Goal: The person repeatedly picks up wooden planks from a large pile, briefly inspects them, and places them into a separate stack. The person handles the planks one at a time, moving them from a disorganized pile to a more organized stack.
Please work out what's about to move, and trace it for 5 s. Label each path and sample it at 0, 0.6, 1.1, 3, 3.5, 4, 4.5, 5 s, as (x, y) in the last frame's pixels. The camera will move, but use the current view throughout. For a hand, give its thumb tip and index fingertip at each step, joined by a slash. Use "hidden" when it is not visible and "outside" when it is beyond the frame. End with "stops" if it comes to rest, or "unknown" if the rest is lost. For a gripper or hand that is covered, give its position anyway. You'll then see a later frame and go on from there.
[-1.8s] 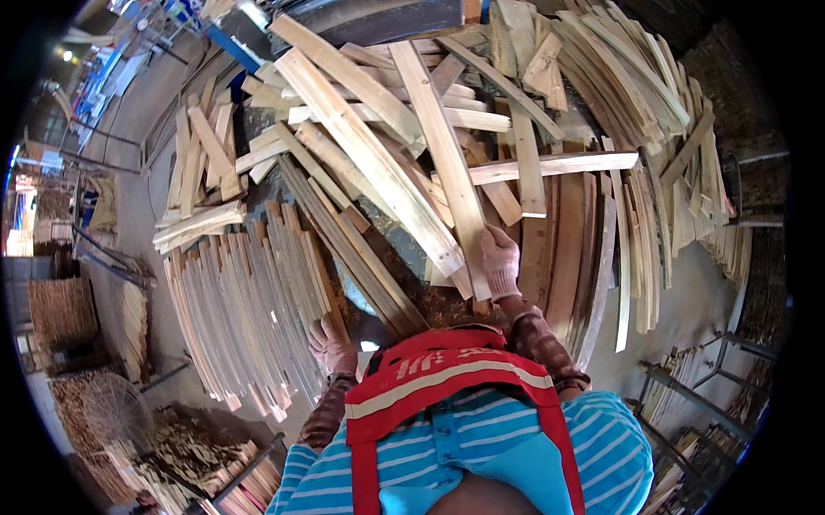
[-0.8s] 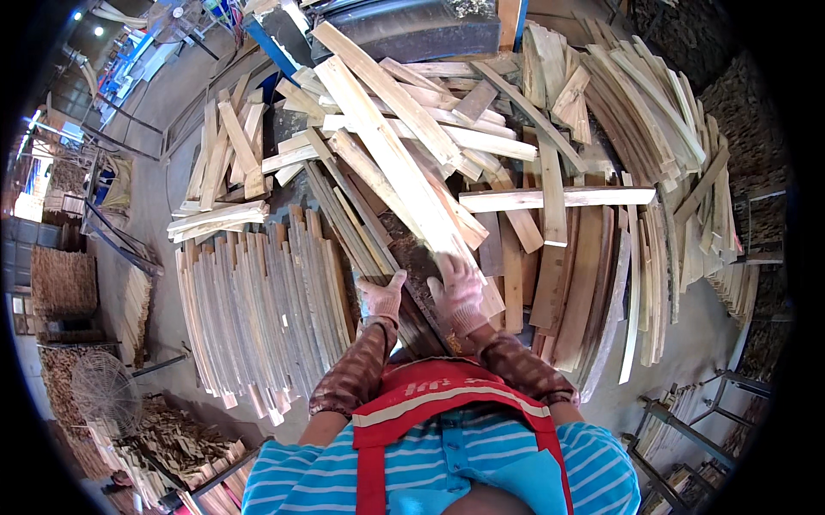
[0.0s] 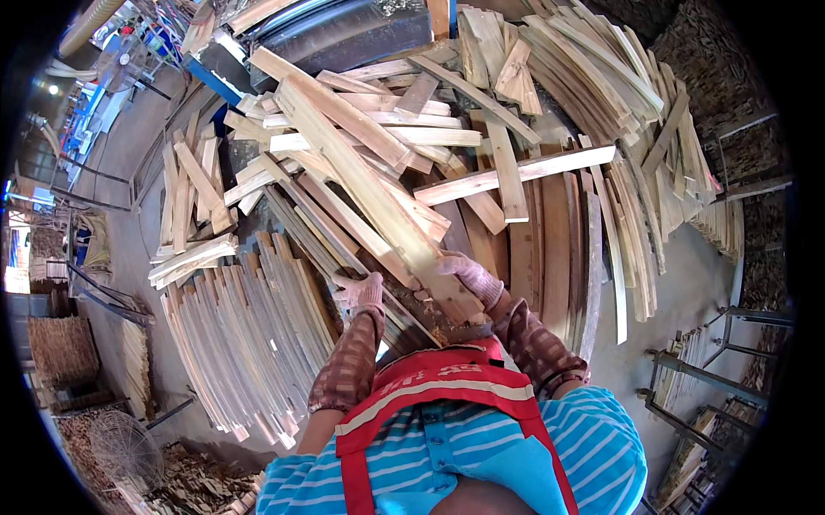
long pale plank: (367, 193) (524, 144) (567, 158) (600, 207) stops
wide tan plank: (393, 193) (393, 193) (393, 193) (393, 193) (347, 175) (343, 155) (372, 217) (365, 241)
orange-brown plank: hidden hidden hidden hidden (325, 202) (300, 256) (315, 262) (291, 249)
left hand: (375, 278)/(331, 280) (391, 296)/(348, 289) (393, 289)/(343, 289) (395, 281)/(349, 280) (359, 241)/(367, 233) (341, 302)/(341, 298) (356, 287)/(331, 287) (384, 261)/(395, 252)
right hand: (439, 265)/(417, 261) (524, 285)/(553, 248) (541, 284)/(574, 260) (408, 216)/(407, 185) (383, 234)/(390, 194) (412, 206)/(400, 169) (462, 311)/(454, 274) (423, 222)/(431, 183)

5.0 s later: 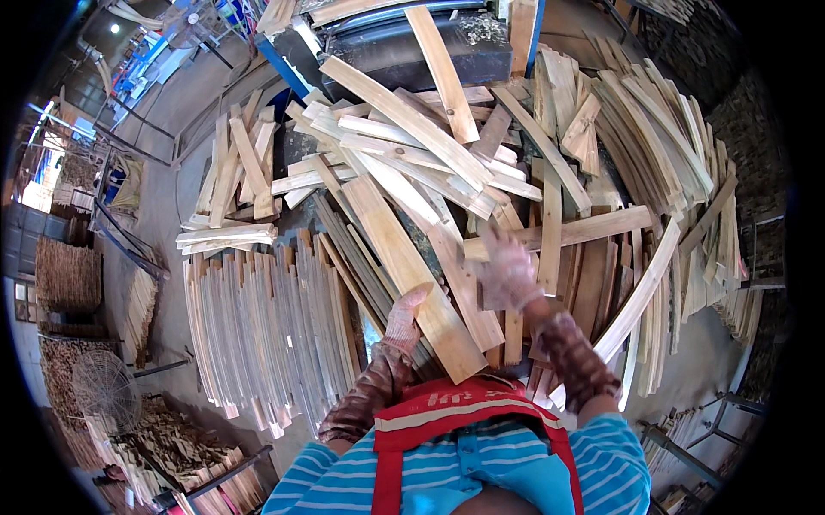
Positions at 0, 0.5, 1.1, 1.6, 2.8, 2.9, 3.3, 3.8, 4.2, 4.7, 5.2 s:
wide tan plank: (410, 270) (381, 239) (370, 270) (363, 257) (308, 277) (321, 303) (326, 298) (361, 296) hidden hidden hidden
short light plank: (442, 75) (442, 75) (442, 75) (442, 75) (432, 58) (429, 60) (491, 31) (388, 279) hidden hidden hidden
bundle of dark planks: (367, 270) (367, 270) (367, 270) (367, 270) (367, 270) (367, 270) (367, 270) (385, 302) (378, 299) (401, 335) (397, 339)
wide pale stained plank: (406, 122) (406, 142) (446, 192) (458, 203) (504, 222) stops
left hand: (421, 292)/(434, 283) (410, 280)/(414, 273) (376, 272)/(393, 257) (368, 273)/(392, 266) (327, 335)/(336, 337) (334, 357)/(345, 361) (345, 353)/(351, 356) (373, 306)/(363, 307) (383, 316)/(372, 312) (401, 356)/(385, 347) (358, 370)/(342, 349)
right hand: (469, 264)/(485, 227) (476, 222)/(493, 199) (479, 303)/(504, 269) (490, 311)/(518, 278) (464, 118)/(477, 104) (466, 116)/(475, 108) (526, 73)/(524, 60) (445, 303)/(443, 303) (413, 340)/(430, 313) (441, 382)/(458, 354) (385, 383)/(398, 356)

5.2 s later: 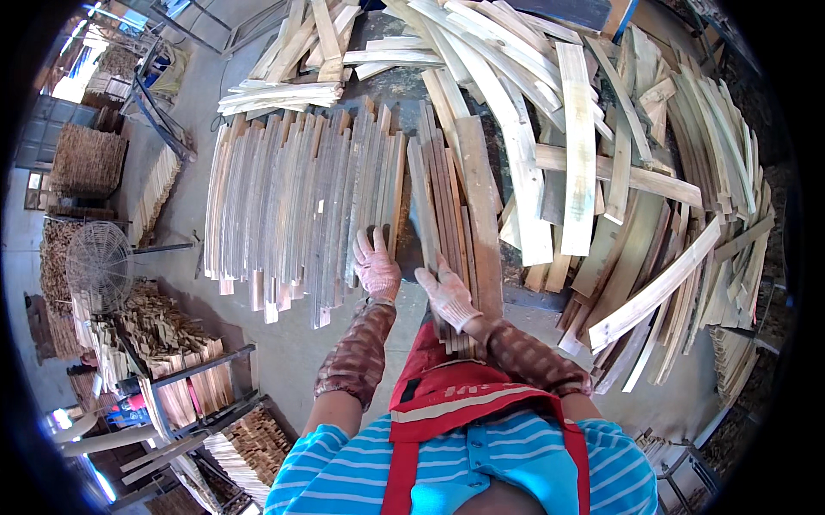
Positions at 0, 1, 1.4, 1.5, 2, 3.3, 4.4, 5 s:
bundle of dark planks: (451, 219) (454, 227) (447, 219) (445, 221) (441, 215) (464, 206) stops
short whitish plank: (527, 193) (527, 193) (527, 193) (527, 193) (527, 193) (527, 193) (527, 193) (513, 226)
pinkish plank: (467, 148) (467, 148) (467, 148) (467, 148) (465, 134) (479, 175) hidden hidden
thin orange-brown plank: hidden hidden hidden hidden hidden (416, 208) (416, 208) (404, 220)
left hand: (386, 258)/(377, 229) (440, 267)/(414, 248) (455, 251)/(408, 229) (460, 251)/(411, 225) (465, 256)/(417, 226) (460, 240)/(432, 223) (419, 245)/(424, 220) (408, 235)/(409, 229)
right hand: (419, 272)/(437, 250) (490, 284)/(497, 285) (459, 292)/(465, 286) (460, 295)/(464, 289) (476, 209)/(490, 174) (471, 244)/(489, 240) (482, 226)/(495, 216) (522, 257)/(520, 236)

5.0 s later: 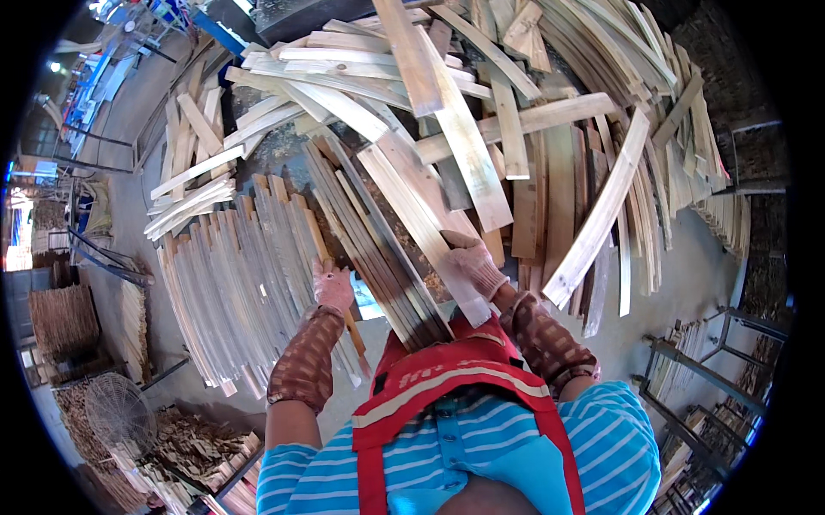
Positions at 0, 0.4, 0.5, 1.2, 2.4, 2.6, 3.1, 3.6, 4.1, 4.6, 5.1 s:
wide pale stained plank: (464, 135) (464, 135) (464, 135) (464, 135) (464, 135) (464, 135) (464, 135) (454, 125) (468, 144) (504, 224) (508, 228)
long reddish-tan plank: (410, 54) (410, 54) (410, 54) (410, 54) (410, 54) (410, 54) (410, 54) (410, 54) (410, 54) (419, 77) (469, 184)
narrow pale plank: (511, 122) (511, 122) (511, 122) (511, 122) (511, 122) (510, 125) (506, 135) (423, 196) (379, 147) (377, 129) (377, 129)
short whitish plank: (423, 232) (421, 222) (419, 225) (426, 209) (620, 257) (618, 224) (626, 247) (621, 241) stops
thin orange-brown plank: (330, 273) (332, 277) (331, 277) (327, 250) hidden hidden hidden hidden hidden hidden hidden
left hand: (346, 280)/(345, 273) (355, 301)/(355, 291) (356, 301)/(356, 290) (352, 276)/(351, 270) (489, 195)/(468, 166) (508, 176)/(477, 145) (495, 186)/(491, 178) (415, 320)/(411, 294) (406, 246)/(403, 228) (451, 184)/(418, 153) (440, 217)/(442, 188)
right hand: (446, 254)/(438, 234) (441, 241)/(434, 225) (438, 239)/(432, 221) (420, 253)/(415, 243) (611, 322)/(623, 300) (620, 282)/(625, 264) (609, 242)/(616, 227) (472, 195)/(488, 167) (497, 174)/(494, 174) (513, 286)/(501, 288) (505, 282)/(501, 258)

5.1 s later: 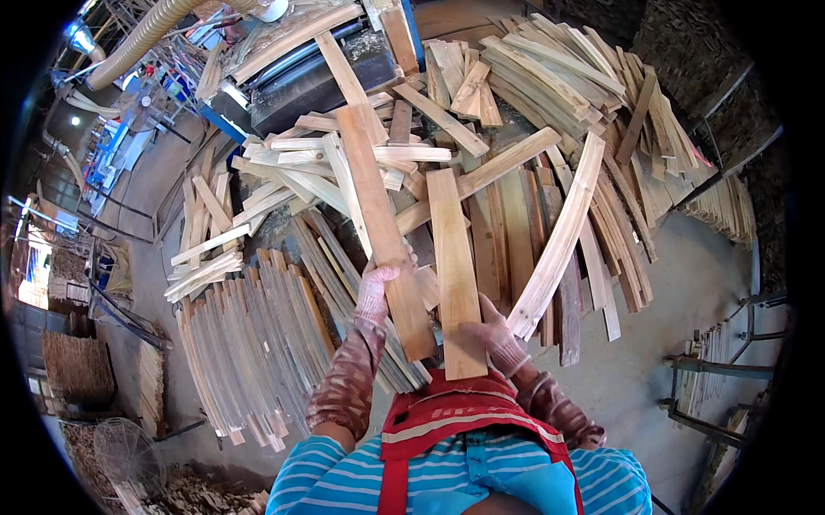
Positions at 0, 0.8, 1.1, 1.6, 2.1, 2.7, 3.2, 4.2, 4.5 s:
wide pale stained plank: (454, 270) (572, 333) (642, 392) (688, 459) (666, 497) outside outside outside outside
long reddish-tan plank: (384, 232) (414, 278) (486, 290) (663, 347) (689, 420) (669, 479) (643, 499) (634, 490) outside
left hand: (399, 269)/(404, 247) (413, 296)/(433, 283) (479, 316)/(513, 307) (647, 360)/(646, 372) (687, 409)/(673, 418) (674, 459)/(670, 457) (656, 489)/(654, 485) (650, 486)/(648, 481) outside/(638, 514)
right hand: (465, 321)/(464, 302) (556, 392)/(530, 390) (578, 420)/(553, 403) (638, 468)/(634, 432) (642, 478)/(643, 459) (612, 496)/(612, 492) (579, 513)/(571, 511) (558, 491)/(553, 485) (613, 507)/(613, 504)

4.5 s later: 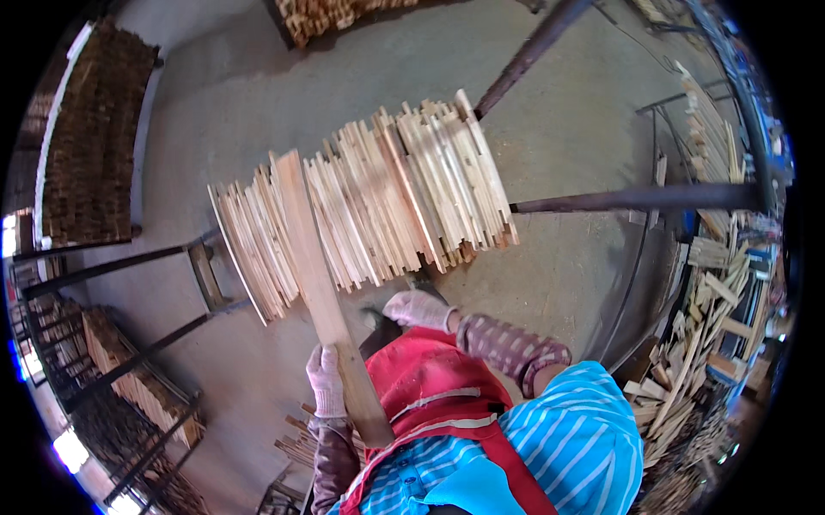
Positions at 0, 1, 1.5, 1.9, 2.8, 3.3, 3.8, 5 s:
long reddish-tan plank: (322, 296) (688, 288) (706, 259) (711, 258) hidden hidden hidden hidden
left hand: (328, 343)/(337, 349) (643, 345)/(652, 311) (688, 289)/(682, 289) (698, 267)/(691, 264) (688, 244)/(683, 230) (687, 247)/(690, 228) (692, 255)/(695, 230) (687, 263)/(699, 237)
right hand: (390, 311)/(387, 310) (600, 356)/(624, 340) (661, 293)/(676, 303) (683, 268)/(689, 283) (688, 254)/(681, 263) (690, 258)/(680, 263) (688, 257)/(681, 262) (704, 307)/(700, 307)

